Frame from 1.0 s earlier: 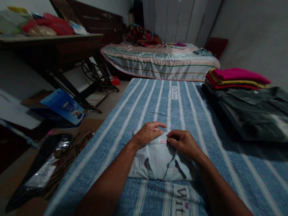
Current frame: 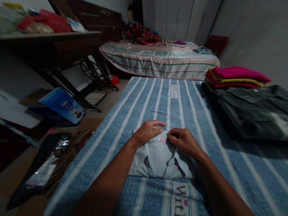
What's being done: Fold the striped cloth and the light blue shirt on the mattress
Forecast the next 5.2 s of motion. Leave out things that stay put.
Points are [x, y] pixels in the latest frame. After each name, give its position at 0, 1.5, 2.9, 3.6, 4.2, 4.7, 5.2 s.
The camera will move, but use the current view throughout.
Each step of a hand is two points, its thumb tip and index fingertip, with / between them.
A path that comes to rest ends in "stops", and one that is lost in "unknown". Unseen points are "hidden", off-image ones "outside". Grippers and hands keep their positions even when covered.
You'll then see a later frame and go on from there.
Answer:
left hand: [163, 131]/[166, 128] [164, 132]/[166, 129] [163, 132]/[166, 129] [165, 132]/[164, 131] [164, 133]/[165, 133] [164, 132]/[165, 131] [160, 128]/[156, 129]
right hand: [171, 138]/[168, 140] [170, 138]/[168, 142] [170, 133]/[170, 136] [142, 138]/[142, 145] [162, 145]/[160, 142] [174, 135]/[176, 137] [177, 128]/[179, 139]

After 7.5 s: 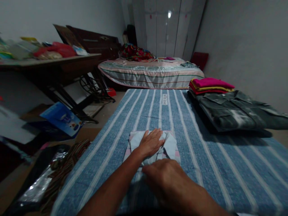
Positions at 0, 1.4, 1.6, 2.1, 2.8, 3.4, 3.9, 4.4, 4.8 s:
left hand: [163, 141]/[162, 133] [166, 139]/[168, 141] [165, 138]/[167, 142] [166, 139]/[169, 140] [165, 140]/[169, 140] [166, 140]/[169, 141] [171, 143]/[167, 142] [161, 151]/[161, 151] [156, 155]/[159, 149]
right hand: [151, 173]/[149, 176] [171, 155]/[168, 148] [173, 152]/[171, 145] [176, 142]/[173, 140] [175, 139]/[172, 141] [225, 144]/[228, 144] [176, 138]/[173, 137] [168, 140]/[165, 139] [164, 154]/[164, 143]

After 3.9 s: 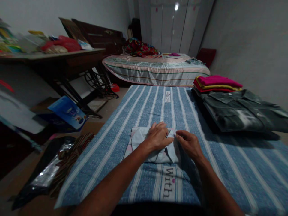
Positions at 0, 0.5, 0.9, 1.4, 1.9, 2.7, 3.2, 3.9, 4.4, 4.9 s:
left hand: [172, 140]/[168, 139] [161, 147]/[162, 148] [157, 151]/[160, 145] [156, 152]/[161, 147] [135, 163]/[138, 159] [139, 162]/[145, 153] stops
right hand: [177, 136]/[175, 134] [169, 137]/[166, 136] [165, 151]/[165, 139] [168, 161]/[171, 145] [175, 167]/[171, 161] [155, 163]/[151, 160] [149, 162]/[147, 162] [147, 165]/[145, 169] [148, 162]/[146, 164] [150, 152]/[150, 152]

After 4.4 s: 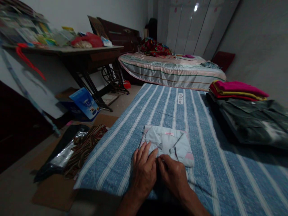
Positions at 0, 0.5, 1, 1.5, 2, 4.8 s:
left hand: [152, 159]/[158, 150] [152, 159]/[157, 151] [150, 154]/[154, 148] [149, 141]/[153, 143] [153, 138]/[155, 140] unknown
right hand: [161, 160]/[158, 161] [162, 150]/[162, 150] [163, 149]/[162, 154] [164, 149]/[163, 154] [165, 150]/[163, 150] [165, 151]/[163, 145]

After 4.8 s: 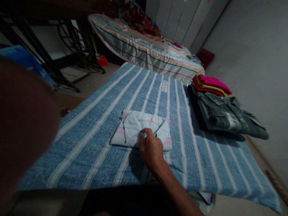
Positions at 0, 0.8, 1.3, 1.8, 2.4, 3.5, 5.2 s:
right hand: [144, 139]/[142, 134] [144, 140]/[142, 135] [141, 146]/[140, 140] [144, 152]/[139, 150] [158, 142]/[155, 137] [159, 144]/[156, 138] unknown

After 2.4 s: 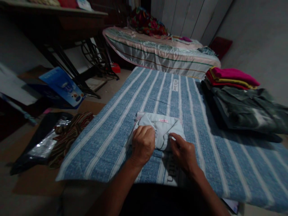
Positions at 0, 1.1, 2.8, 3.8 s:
left hand: [153, 132]/[155, 134] [156, 142]/[158, 137] stops

